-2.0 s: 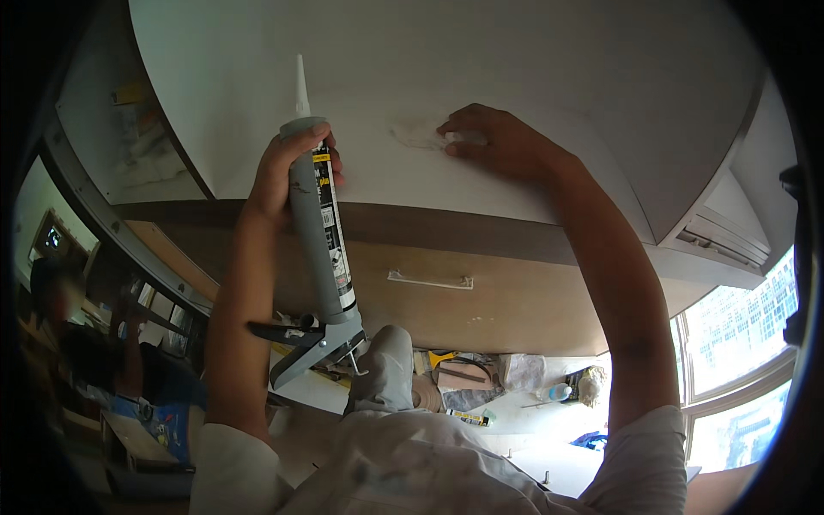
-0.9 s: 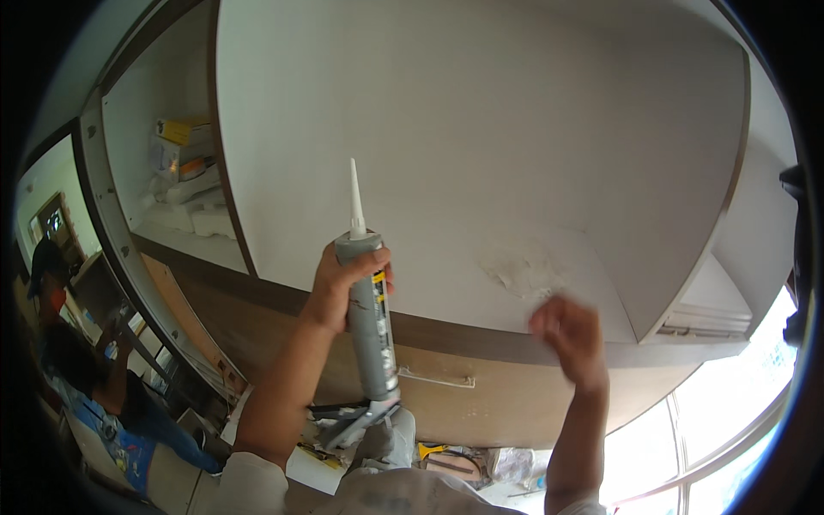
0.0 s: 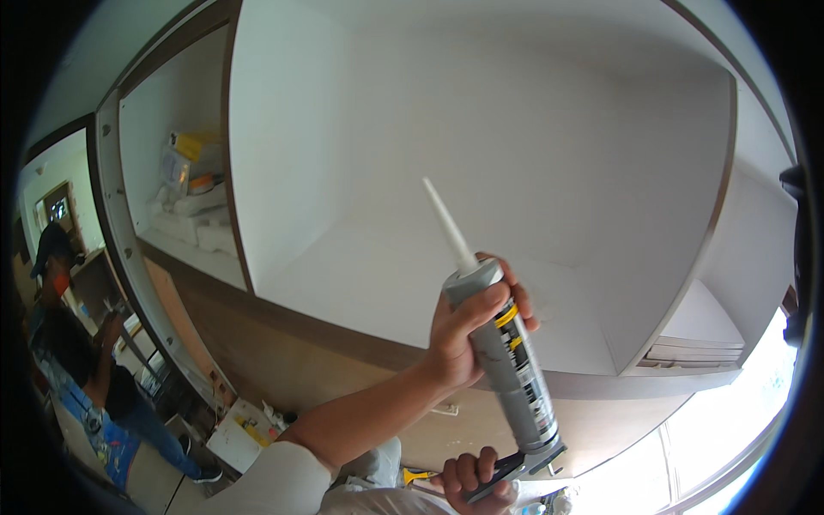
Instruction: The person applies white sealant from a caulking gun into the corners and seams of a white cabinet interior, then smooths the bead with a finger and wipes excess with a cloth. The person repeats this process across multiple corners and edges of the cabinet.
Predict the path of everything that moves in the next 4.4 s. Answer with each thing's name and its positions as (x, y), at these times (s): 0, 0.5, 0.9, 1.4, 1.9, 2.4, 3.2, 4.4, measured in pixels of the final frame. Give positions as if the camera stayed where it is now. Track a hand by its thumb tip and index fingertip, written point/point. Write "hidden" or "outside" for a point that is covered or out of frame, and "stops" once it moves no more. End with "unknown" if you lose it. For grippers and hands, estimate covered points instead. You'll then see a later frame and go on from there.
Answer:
gray caulking gun with sealant cartridge: (507, 357) (505, 384) (504, 382) (498, 385) (488, 377) (465, 402) (427, 404) (321, 344)
left hand: (494, 290)/(510, 277) (521, 341)/(514, 324) (521, 347)/(509, 328) (514, 349)/(502, 329) (502, 332)/(489, 324) (499, 389)/(485, 365) (471, 400)/(456, 375) (345, 337)/(322, 310)
right hand: (502, 483)/(481, 483) (497, 470)/(479, 485) (503, 465)/(482, 484) (502, 464)/(480, 484) (491, 446)/(457, 448) (500, 380)/(523, 347) (454, 330)/(459, 301) (482, 61)/(495, 49)

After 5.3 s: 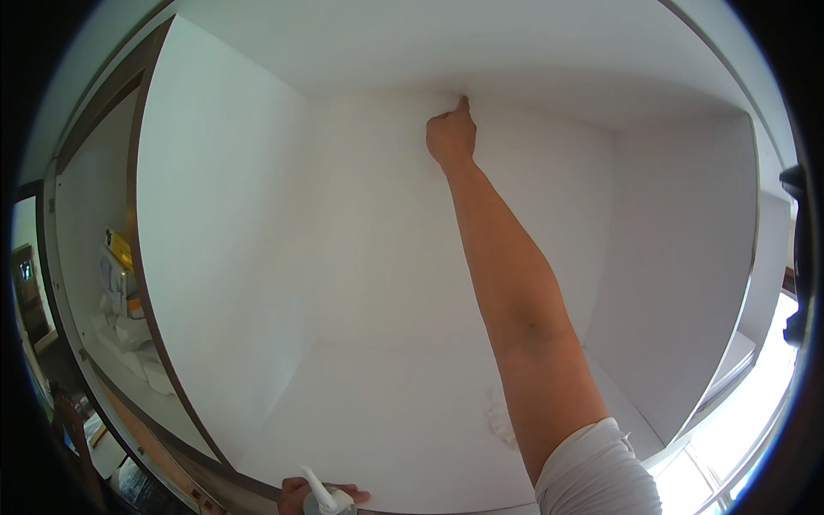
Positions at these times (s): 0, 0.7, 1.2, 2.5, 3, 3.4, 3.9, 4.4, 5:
gray caulking gun with sealant cartridge: (330, 506) (326, 504) (327, 503) (345, 510) (343, 512) (346, 510) (344, 506) (336, 503) outside
thin stained white cloth: (501, 417) (501, 417) (501, 417) (501, 417) (501, 417) (501, 417) (501, 417) (501, 417) (517, 414)
left hand: outside/(331, 489) outside/(329, 490) (362, 514)/(329, 489) outside/(336, 485) outside/(352, 493) (379, 513)/(354, 491) (377, 510)/(346, 487) (361, 497)/(333, 479) (359, 487)/(346, 488)
right hand: (439, 124)/(470, 100) (416, 127)/(455, 101) (392, 130)/(420, 98) (501, 134)/(459, 91) (533, 137)/(503, 99) (443, 139)/(415, 100) (460, 134)/(416, 95) (531, 149)/(513, 105) (541, 443)/(540, 431)

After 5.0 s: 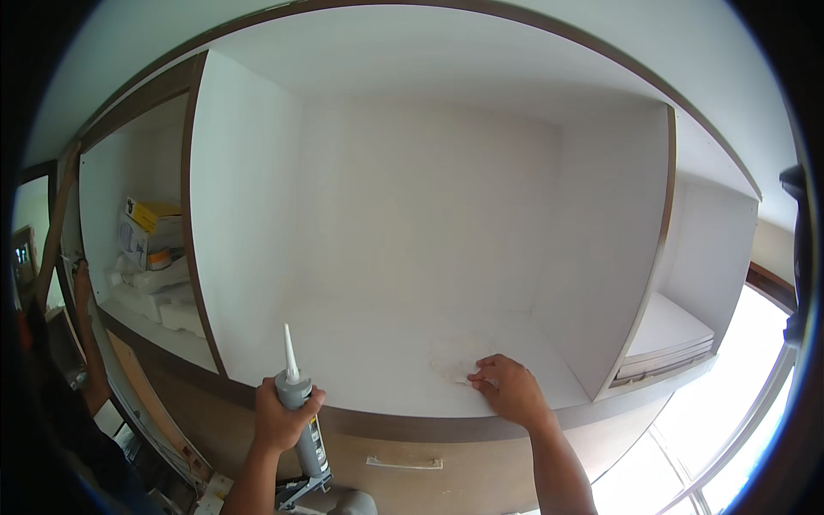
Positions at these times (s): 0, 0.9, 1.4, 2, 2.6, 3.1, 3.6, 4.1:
gray caulking gun with sealant cartridge: (304, 425) hidden hidden (469, 488) (503, 495) (534, 479) (541, 485) (540, 485)
thin stained white cloth: (461, 360) (463, 375) (463, 369) (475, 381) stops
left hand: (319, 396)/(310, 399) (278, 382)/(291, 378) unknown
right hand: (475, 383)/(476, 374) (461, 377)/(474, 362) (462, 375)/(472, 360) outside outside outside outside outside

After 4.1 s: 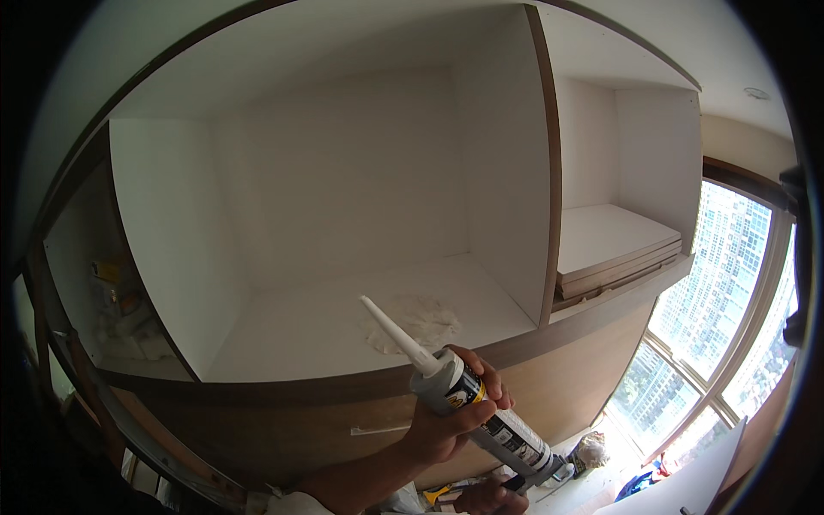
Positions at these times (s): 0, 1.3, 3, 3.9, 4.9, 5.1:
gray caulking gun with sealant cartridge: (484, 417) (458, 420) (275, 416) (246, 395) stops
left hand: (492, 409)/(476, 368) (486, 416)/(469, 391) (292, 404)/(269, 384) (270, 399)/(222, 376) (277, 400)/(227, 373) (277, 397)/(227, 372)
right hand: (496, 492)/(494, 501) (488, 448)/(501, 415) (355, 168)/(358, 155) (358, 91)/(371, 71) (342, 96)/(365, 72) (333, 98)/(356, 73)

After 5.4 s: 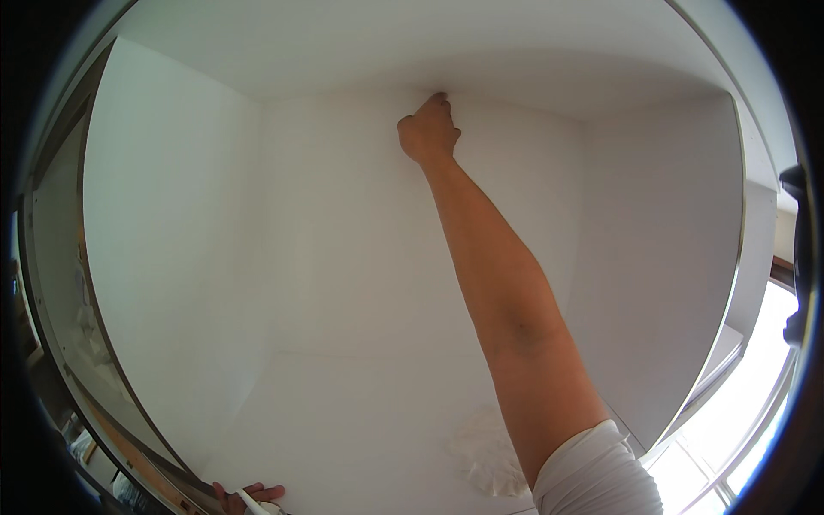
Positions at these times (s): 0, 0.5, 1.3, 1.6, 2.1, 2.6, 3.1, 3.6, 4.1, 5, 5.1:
gray caulking gun with sealant cartridge: (261, 510) (263, 513) (267, 514) (264, 514) (268, 509) outside (287, 511) (247, 506) outside outside outside
thin stained white cloth: (491, 453) (491, 453) (491, 453) (491, 453) (491, 453) (491, 453) (491, 453) (491, 453) (491, 453) (491, 471) (493, 472)
left hand: outside/(247, 483) outside/(247, 483) outside/(261, 490) outside/(261, 490) outside/(259, 489) outside/(245, 496) outside/(280, 493) (281, 512)/(238, 481) outside/(248, 488) (290, 512)/(260, 491) (293, 512)/(262, 492)
right hand: (415, 124)/(447, 95) (453, 126)/(465, 97) (441, 123)/(446, 97) (506, 120)/(513, 104) (446, 109)/(480, 97) (350, 128)/(368, 99) (386, 127)/(357, 99) (468, 137)/(422, 101) (521, 187)/(529, 161) (507, 472)/(519, 442) (514, 472)/(517, 442)

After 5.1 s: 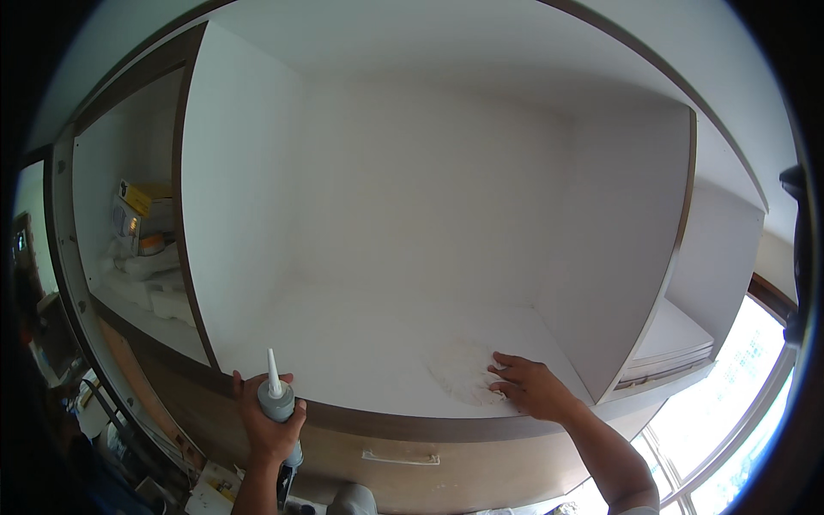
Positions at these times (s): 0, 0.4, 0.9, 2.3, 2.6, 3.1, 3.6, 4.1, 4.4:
gray caulking gun with sealant cartridge: (283, 427) (284, 425) (280, 422) (470, 432) (486, 448) (492, 459) (494, 460) (475, 450) (467, 470)
thin stained white cloth: (471, 371) (478, 375) (510, 384) stops
left hand: (301, 405)/(279, 382) (302, 405)/(283, 384) (297, 403)/(275, 380) (450, 380)/(454, 366) (478, 420)/(482, 388) (494, 453)/(497, 413) (506, 456)/(502, 418) (489, 437)/(474, 411) (489, 464)/(476, 441)
right hand: (490, 390)/(495, 367) (509, 384)/(515, 367) (537, 386)/(544, 390) outside outside outside outside outside/(468, 514) (513, 473)/(528, 445)

